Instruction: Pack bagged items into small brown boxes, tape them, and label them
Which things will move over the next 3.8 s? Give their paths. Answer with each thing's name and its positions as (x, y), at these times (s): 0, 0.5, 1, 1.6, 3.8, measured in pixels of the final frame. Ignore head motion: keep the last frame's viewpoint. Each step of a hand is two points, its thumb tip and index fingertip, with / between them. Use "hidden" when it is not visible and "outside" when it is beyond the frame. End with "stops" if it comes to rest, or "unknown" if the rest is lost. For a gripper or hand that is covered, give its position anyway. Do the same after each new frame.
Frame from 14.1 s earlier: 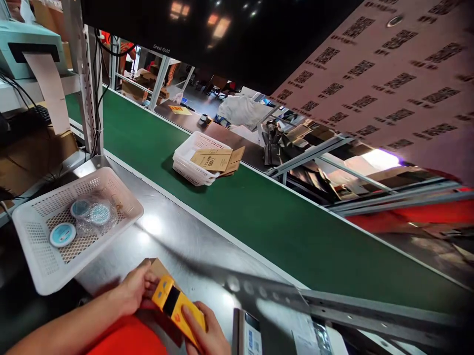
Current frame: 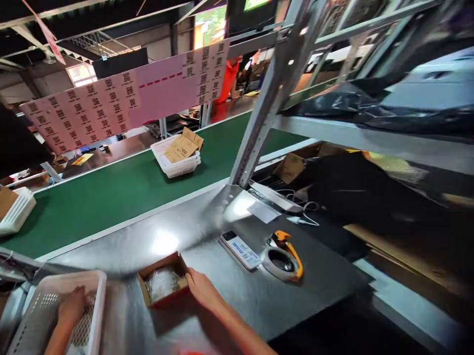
small brown cardboard box: hidden (163, 285) (166, 284) (171, 283) (180, 311)
yellow tape dispenser with tape roll: (282, 257) (282, 257) (282, 257) (282, 257) (181, 299)

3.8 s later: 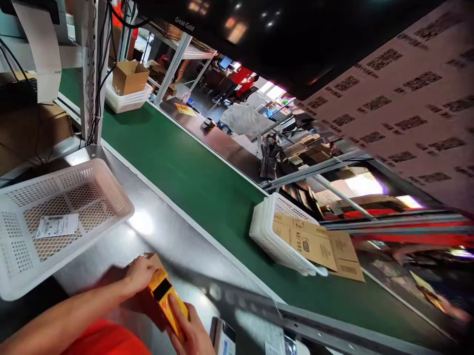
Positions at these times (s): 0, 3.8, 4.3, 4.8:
small brown cardboard box: (150, 294) outside stops
white shipping label: (58, 226) (67, 229) (96, 252) (141, 288)
left hand: (155, 271)/(151, 280) (73, 257)/(75, 243) unknown

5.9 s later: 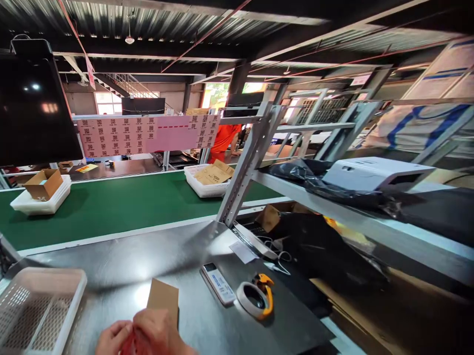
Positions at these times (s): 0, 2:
small brown cardboard box: (163, 304) (162, 316)
white shipping label: (134, 341) (159, 309)
left hand: (130, 322)/(135, 331) outside
right hand: (134, 327)/(135, 334) (169, 304)/(163, 287)

